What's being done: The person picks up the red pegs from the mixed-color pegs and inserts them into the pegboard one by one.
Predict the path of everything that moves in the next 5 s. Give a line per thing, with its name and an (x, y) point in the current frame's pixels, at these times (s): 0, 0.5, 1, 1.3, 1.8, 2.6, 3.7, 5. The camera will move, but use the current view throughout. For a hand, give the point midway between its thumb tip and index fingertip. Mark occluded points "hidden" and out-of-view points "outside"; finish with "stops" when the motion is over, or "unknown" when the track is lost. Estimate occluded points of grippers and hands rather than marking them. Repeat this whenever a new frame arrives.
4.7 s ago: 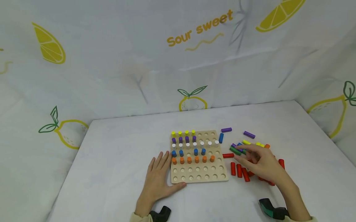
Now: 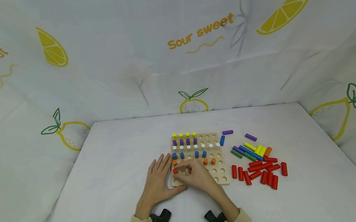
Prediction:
red peg: (234, 171) (234, 171) (234, 171) (234, 171) (234, 172) (233, 171) (220, 162) (182, 169)
right hand: (177, 174) (192, 169) (220, 169) (235, 177) (238, 180) (234, 178) (222, 166) (184, 173)

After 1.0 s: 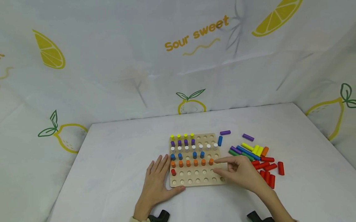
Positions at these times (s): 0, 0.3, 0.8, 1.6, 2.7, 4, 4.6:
red peg: (232, 172) (232, 172) (232, 172) (231, 171) (218, 162) (180, 170) (178, 169)
right hand: (218, 169) (233, 176) (236, 180) (232, 178) (220, 166) (182, 174) (180, 173)

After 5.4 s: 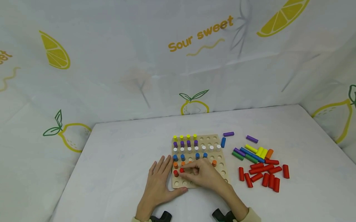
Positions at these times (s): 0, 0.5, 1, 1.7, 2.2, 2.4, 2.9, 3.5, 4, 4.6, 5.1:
red peg: (241, 174) (241, 174) (241, 174) (241, 174) (241, 174) (241, 174) (243, 175) (240, 174) (238, 174) (234, 166) (223, 165)
right hand: (184, 174) (186, 176) (186, 175) (206, 176) (229, 180) (238, 180) (244, 181) (241, 180) (239, 180) (234, 170) (226, 169)

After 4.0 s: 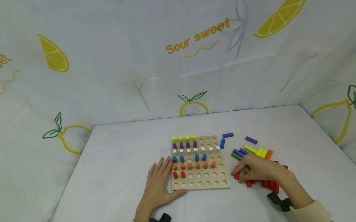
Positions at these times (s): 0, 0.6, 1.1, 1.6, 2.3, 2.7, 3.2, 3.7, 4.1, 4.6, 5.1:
red peg: (237, 175) (232, 167) (222, 166) (210, 169) (193, 171) (189, 171) (187, 171) (189, 172) (190, 173) stops
right hand: (238, 181) (233, 172) (225, 170) (213, 172) (196, 175) (191, 174) (189, 175) (191, 175) (191, 176) (194, 175) (209, 176)

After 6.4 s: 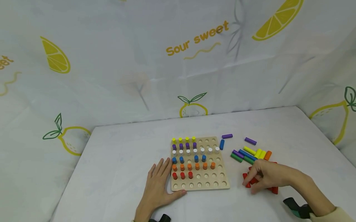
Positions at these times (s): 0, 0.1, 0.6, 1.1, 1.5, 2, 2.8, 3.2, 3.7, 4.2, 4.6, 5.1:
red peg: (246, 180) (246, 180) (246, 180) (244, 182) (242, 177) (235, 174) (220, 171) (212, 172) (201, 172) (197, 171) stops
right hand: (252, 190) (252, 190) (252, 189) (247, 188) (243, 183) (237, 177) (223, 174) (215, 175) (204, 175) (199, 174) stops

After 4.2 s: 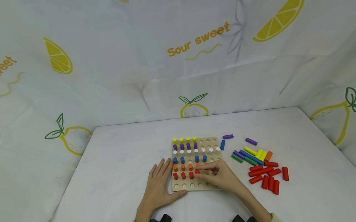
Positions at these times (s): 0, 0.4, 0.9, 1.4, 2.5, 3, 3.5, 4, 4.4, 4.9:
right hand: (200, 174) (200, 175) (201, 176) (200, 176) (212, 174) (229, 174) (244, 179) (253, 184) stops

